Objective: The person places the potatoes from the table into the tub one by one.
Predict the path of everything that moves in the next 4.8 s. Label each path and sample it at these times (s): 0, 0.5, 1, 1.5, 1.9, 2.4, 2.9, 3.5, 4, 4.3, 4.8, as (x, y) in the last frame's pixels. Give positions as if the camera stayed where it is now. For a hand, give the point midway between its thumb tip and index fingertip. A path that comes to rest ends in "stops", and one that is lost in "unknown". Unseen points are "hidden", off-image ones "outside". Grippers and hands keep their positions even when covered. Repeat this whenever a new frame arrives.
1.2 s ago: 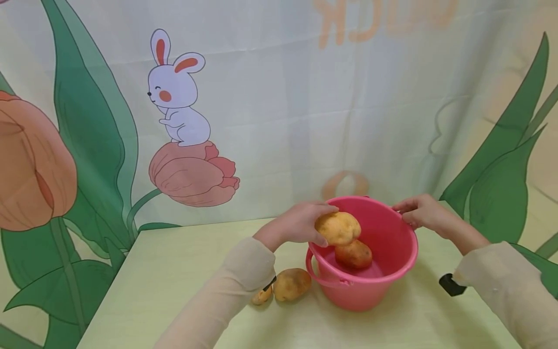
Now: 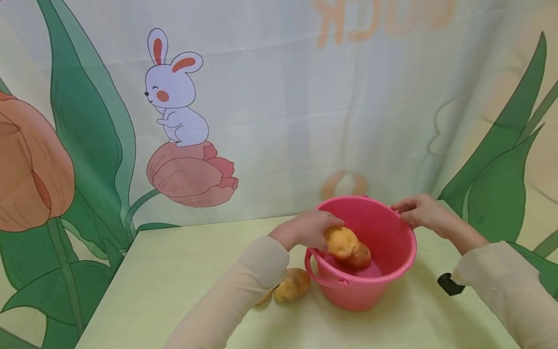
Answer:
large yellow potato: (341, 242) (341, 245) (341, 251) (335, 261) (359, 275) stops
left hand: (331, 233) (332, 236) (333, 242) (333, 244) (335, 243) (336, 240) (333, 235) (321, 228) (311, 228) (304, 228) (294, 235)

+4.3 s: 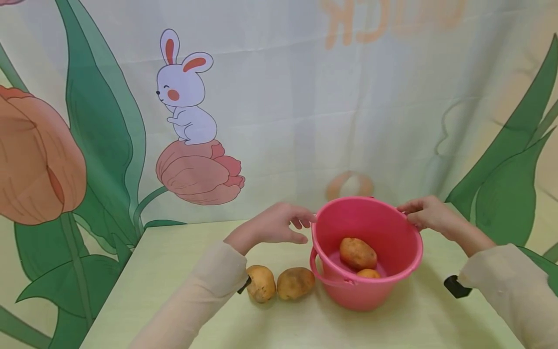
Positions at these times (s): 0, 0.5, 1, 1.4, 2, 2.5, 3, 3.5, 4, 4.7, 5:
left hand: (310, 227) (300, 233) (294, 243) (292, 251) (290, 261) (289, 267) (290, 269) (291, 271) (292, 271) (292, 272) (288, 268)

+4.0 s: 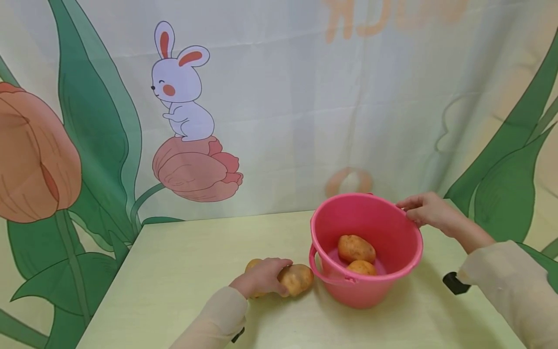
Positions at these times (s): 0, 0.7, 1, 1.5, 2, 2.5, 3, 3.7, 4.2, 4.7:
potato with brown patches: (295, 280) (296, 280) (292, 276) (291, 274) (287, 271) (284, 270) (281, 261) (276, 254) (271, 248) (269, 244)
left hand: (290, 269) (290, 269) (287, 266) (285, 264) (281, 261) (279, 259) (275, 251) (271, 245) (267, 240) (266, 236)

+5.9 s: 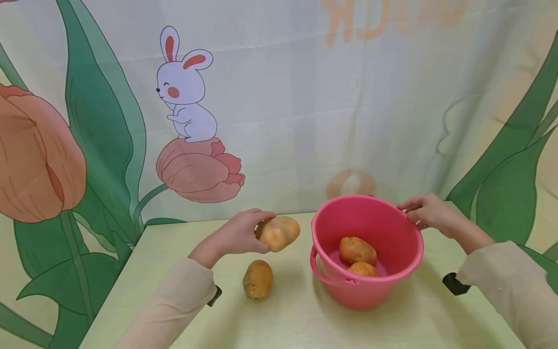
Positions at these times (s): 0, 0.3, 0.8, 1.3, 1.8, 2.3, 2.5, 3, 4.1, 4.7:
potato with brown patches: (279, 233) (284, 232) (292, 226) (299, 221) (315, 217) (325, 218) (328, 219) (333, 220) (346, 222) (346, 231)
left hand: (274, 227) (278, 226) (285, 220) (293, 216) (306, 214) (317, 213) (320, 213) (325, 214) (338, 218) (336, 226)

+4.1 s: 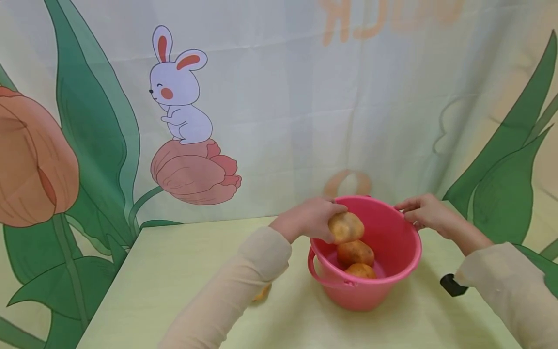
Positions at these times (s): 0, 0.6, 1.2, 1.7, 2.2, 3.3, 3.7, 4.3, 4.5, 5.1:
potato with brown patches: (345, 228) (345, 237) (342, 243) (336, 254) stops
left hand: (336, 222) (335, 230) (333, 238) (332, 244) (334, 243) (329, 233) (322, 232) (300, 227) (295, 225) (281, 234)

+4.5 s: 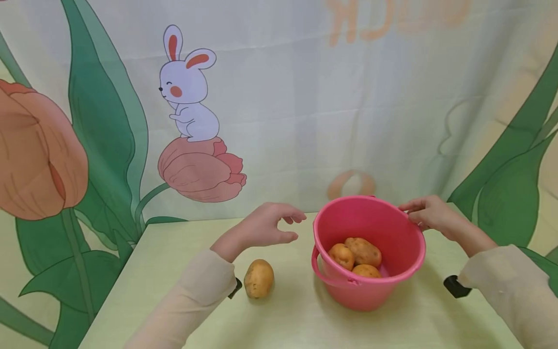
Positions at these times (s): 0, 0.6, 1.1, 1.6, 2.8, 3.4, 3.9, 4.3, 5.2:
left hand: (300, 224) (286, 233) (281, 243) (275, 253) (270, 267) (269, 266) (265, 263) (264, 265) (260, 270)

